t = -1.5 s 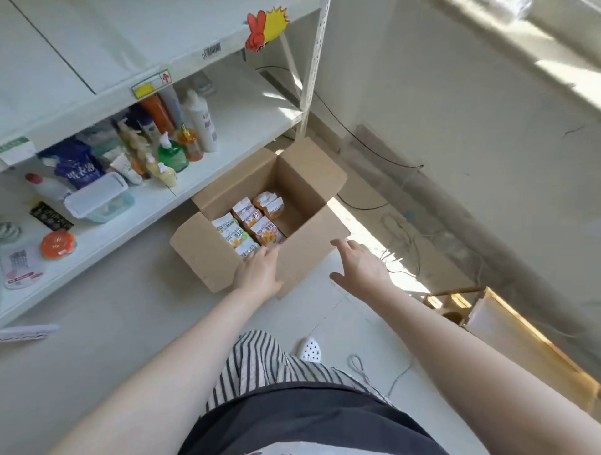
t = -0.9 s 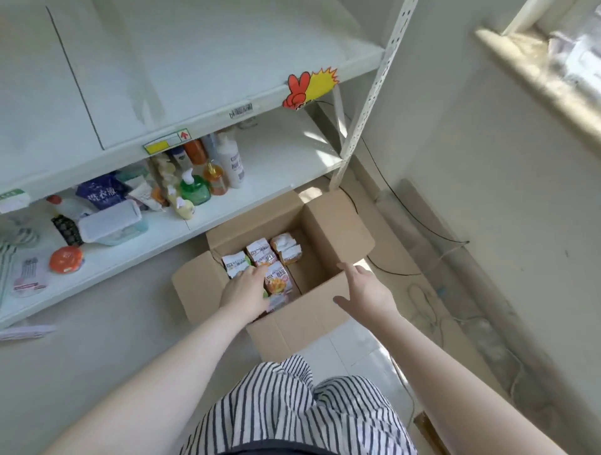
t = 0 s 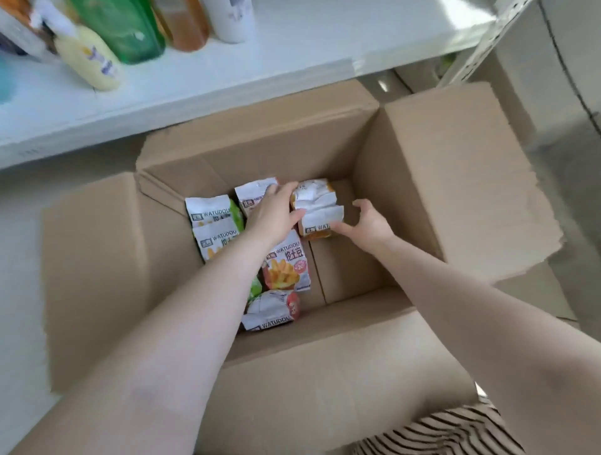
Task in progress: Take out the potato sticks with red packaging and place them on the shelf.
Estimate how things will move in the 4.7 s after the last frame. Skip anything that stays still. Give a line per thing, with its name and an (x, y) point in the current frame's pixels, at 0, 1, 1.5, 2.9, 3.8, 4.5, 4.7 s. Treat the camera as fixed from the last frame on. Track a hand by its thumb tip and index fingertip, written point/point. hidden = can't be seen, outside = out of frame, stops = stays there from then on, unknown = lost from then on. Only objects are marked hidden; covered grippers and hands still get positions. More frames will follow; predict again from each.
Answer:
yellow and white potato stick bag: (313, 194) (314, 198) (202, 100) hidden hidden hidden hidden
yellow and white potato stick bag: (320, 222) (329, 231) (368, 171) hidden hidden hidden hidden
left hand: (303, 207)/(295, 181) (304, 189)/(295, 195) (145, 80)/(136, 86) unknown
right hand: (330, 224)/(356, 202) (334, 226)/(339, 220) (392, 155)/(396, 150) unknown

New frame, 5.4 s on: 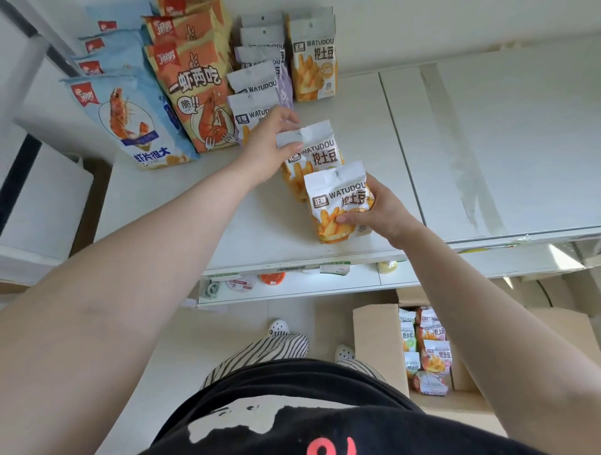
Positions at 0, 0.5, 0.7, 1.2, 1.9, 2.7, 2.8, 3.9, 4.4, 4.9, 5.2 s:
yellow and white potato stick bag: (311, 155) (318, 142) (319, 143) (313, 141) (319, 151) (323, 139) (323, 140) (333, 70) (319, 55) stops
yellow and white potato stick bag: (338, 202) (324, 192) (324, 193) (324, 191) (332, 199) (329, 190) (329, 191) (325, 118) (316, 102) stops
left hand: (300, 147)/(295, 126) (314, 152)/(310, 157) (318, 163)/(307, 162) (291, 143)/(282, 135) (324, 212)/(309, 164) (324, 174)/(314, 152) (327, 167)/(317, 158) (322, 98)/(320, 80) (312, 91)/(315, 33) (311, 92)/(317, 35) (306, 108)/(321, 36)
right hand: (336, 223)/(339, 182) (321, 213)/(333, 172) (321, 214)/(334, 176) (316, 210)/(338, 150) (332, 228)/(352, 156) (325, 221)/(348, 154) (320, 221)/(346, 156) (329, 150)/(342, 93) (314, 133)/(334, 72) (310, 134)/(341, 74) (308, 133)/(339, 78)

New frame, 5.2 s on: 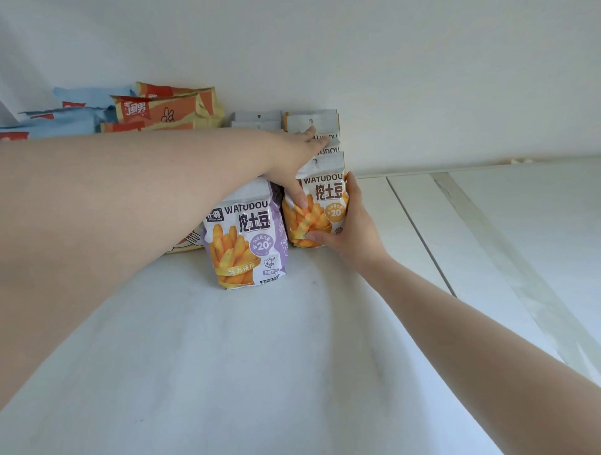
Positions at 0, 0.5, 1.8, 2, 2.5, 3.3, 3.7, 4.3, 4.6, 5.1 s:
left hand: (306, 206)/(326, 131) (308, 203)/(330, 131) outside/(383, 339) outside unknown
right hand: (307, 238)/(347, 175) (308, 235)/(342, 180) outside/(458, 356) outside unknown

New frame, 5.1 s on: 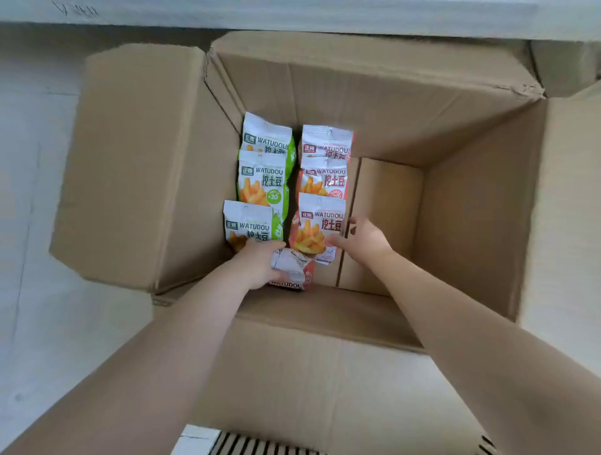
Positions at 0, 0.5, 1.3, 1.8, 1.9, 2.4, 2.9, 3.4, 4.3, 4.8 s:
left hand: (291, 279)/(283, 243) (275, 254)/(271, 243) unknown
right hand: (327, 238)/(347, 228) (320, 227)/(340, 229) unknown

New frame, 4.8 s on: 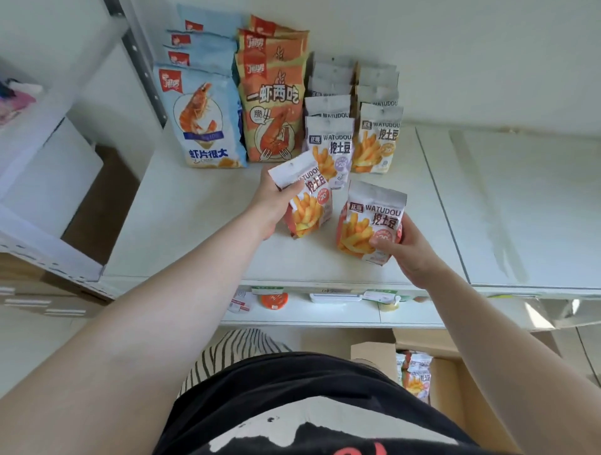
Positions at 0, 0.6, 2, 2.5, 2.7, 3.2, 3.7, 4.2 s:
red and white potato stick bag: (303, 194) (329, 175) (338, 184) (338, 182) (337, 180) (380, 181) (461, 179) (465, 137)
red and white potato stick bag: (371, 222) (334, 226) (337, 228) (338, 224) (333, 222) (369, 224) (449, 222) (445, 178)
left hand: (300, 185)/(289, 174) (325, 162)/(319, 169) (347, 206)/(341, 172) (341, 209)/(331, 164) (334, 239)/(321, 190) (357, 242)/(353, 192) (448, 220)/(440, 167) (449, 171)/(448, 127)
right hand: (370, 243)/(372, 216) (334, 246)/(342, 195) (330, 257)/(344, 206) (331, 254)/(342, 203) (329, 252)/(350, 196) (366, 252)/(375, 215) (452, 248)/(452, 213) (444, 197)/(447, 170)

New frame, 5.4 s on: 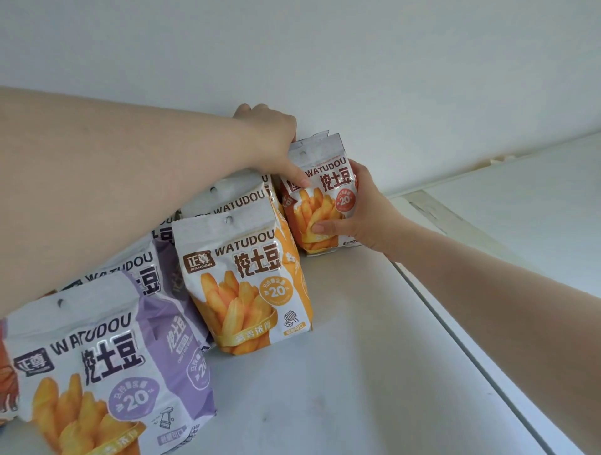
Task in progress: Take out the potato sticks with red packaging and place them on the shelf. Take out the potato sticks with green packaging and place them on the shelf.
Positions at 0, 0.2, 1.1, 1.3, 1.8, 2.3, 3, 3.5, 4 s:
left hand: (314, 187)/(288, 144) (311, 185)/(285, 143) (308, 175)/(292, 160) (304, 165)/(288, 157) (307, 168)/(292, 150) (309, 172)/(293, 140) (321, 153)/(304, 110) unknown
right hand: (312, 232)/(340, 165) (307, 226)/(350, 162) (292, 227)/(344, 176) (293, 231)/(341, 175) (294, 225)/(338, 181) (290, 223)/(343, 178) (343, 243)/(380, 183) unknown

